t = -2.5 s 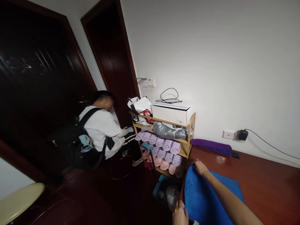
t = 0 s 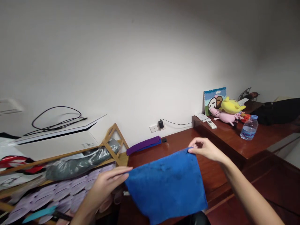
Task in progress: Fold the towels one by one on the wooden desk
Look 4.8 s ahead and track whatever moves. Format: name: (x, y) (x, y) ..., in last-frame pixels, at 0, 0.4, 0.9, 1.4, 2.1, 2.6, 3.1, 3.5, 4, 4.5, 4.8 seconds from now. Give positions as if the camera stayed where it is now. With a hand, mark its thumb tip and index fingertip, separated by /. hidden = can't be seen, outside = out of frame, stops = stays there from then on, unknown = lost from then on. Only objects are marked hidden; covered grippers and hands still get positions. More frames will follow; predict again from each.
blue square towel: (166, 186) (170, 172) (165, 182) (169, 185) (175, 186) (174, 183) (174, 188) (174, 188) (174, 187) (174, 190) (173, 187)
right hand: (187, 150)/(189, 148) (178, 159)/(176, 156) (186, 180)/(181, 172) (184, 176)/(182, 168) (184, 166)/(183, 158) stops

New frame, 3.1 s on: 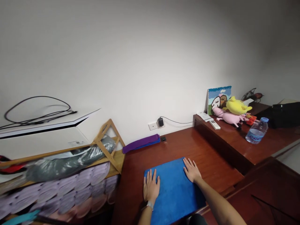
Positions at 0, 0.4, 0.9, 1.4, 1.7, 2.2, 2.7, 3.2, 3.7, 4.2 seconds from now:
left hand: (158, 177)/(155, 169) (168, 172)/(168, 164) (160, 175)/(158, 167) (153, 178)/(150, 170) (152, 177)/(149, 170) (177, 168)/(176, 161) (149, 176)/(147, 169) (173, 170)/(172, 162) (150, 176)/(147, 170) (146, 179)/(145, 171)

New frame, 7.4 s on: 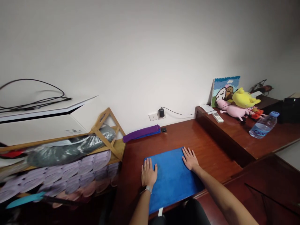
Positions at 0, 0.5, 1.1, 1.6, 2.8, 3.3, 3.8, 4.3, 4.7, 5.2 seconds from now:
blue square towel: (172, 177) (169, 175) (169, 173) (168, 174) (168, 178) (168, 178) (168, 182) (170, 190) outside outside
left hand: (155, 165)/(150, 159) (155, 163)/(151, 156) (160, 176)/(156, 167) (154, 179)/(149, 171) (149, 216)/(150, 202) (150, 215)/(150, 207) (149, 218)/(150, 210) (139, 218)/(143, 207) (124, 211)/(133, 200) (131, 219)/(136, 211)
right hand: (183, 157)/(183, 149) (183, 163)/(183, 154) (183, 163)/(183, 154) (187, 174)/(188, 164) (200, 194)/(193, 183) (197, 192)/(192, 185) (198, 192)/(193, 188) (206, 195)/(200, 192) (225, 187)/(218, 182) (235, 197)/(226, 190)

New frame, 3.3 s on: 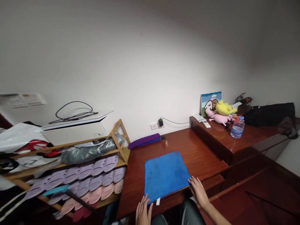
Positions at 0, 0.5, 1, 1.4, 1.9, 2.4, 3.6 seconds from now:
blue square towel: (165, 174) (165, 176) (165, 175) (167, 187) (170, 181) (172, 195) (170, 167)
left hand: (151, 204)/(150, 199) (150, 205)/(151, 201) (142, 197)/(145, 193) (134, 179)/(139, 176) (138, 182)/(141, 182) (136, 185)/(140, 184) (155, 192)/(157, 192)
right hand: (191, 186)/(187, 181) (191, 185)/(187, 183) (193, 180)/(189, 179) (198, 163)/(195, 162) (202, 166)/(198, 165) (205, 169)/(202, 168) (195, 177)/(193, 178)

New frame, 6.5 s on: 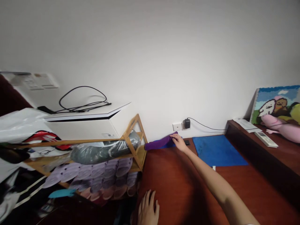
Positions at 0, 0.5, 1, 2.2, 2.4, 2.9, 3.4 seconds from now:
purple towel: (162, 142) (211, 196) outside hidden hidden outside hidden
left hand: (154, 202)/(154, 191) (156, 202)/(157, 194) outside/(239, 216) unknown
right hand: (172, 138)/(169, 136) (196, 154)/(186, 143) (265, 199)/(248, 193) unknown

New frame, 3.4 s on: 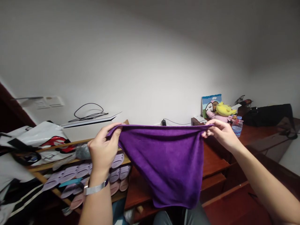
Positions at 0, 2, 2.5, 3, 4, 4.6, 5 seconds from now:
purple towel: (169, 162) (167, 193) (172, 211) (152, 174) (152, 123) (166, 175) (164, 179)
right hand: (207, 126)/(206, 128) (199, 180)/(197, 183) (174, 180)/(174, 184) (195, 145)/(194, 147) (181, 111)/(180, 112) (196, 180)/(194, 185) (192, 175)/(191, 180)

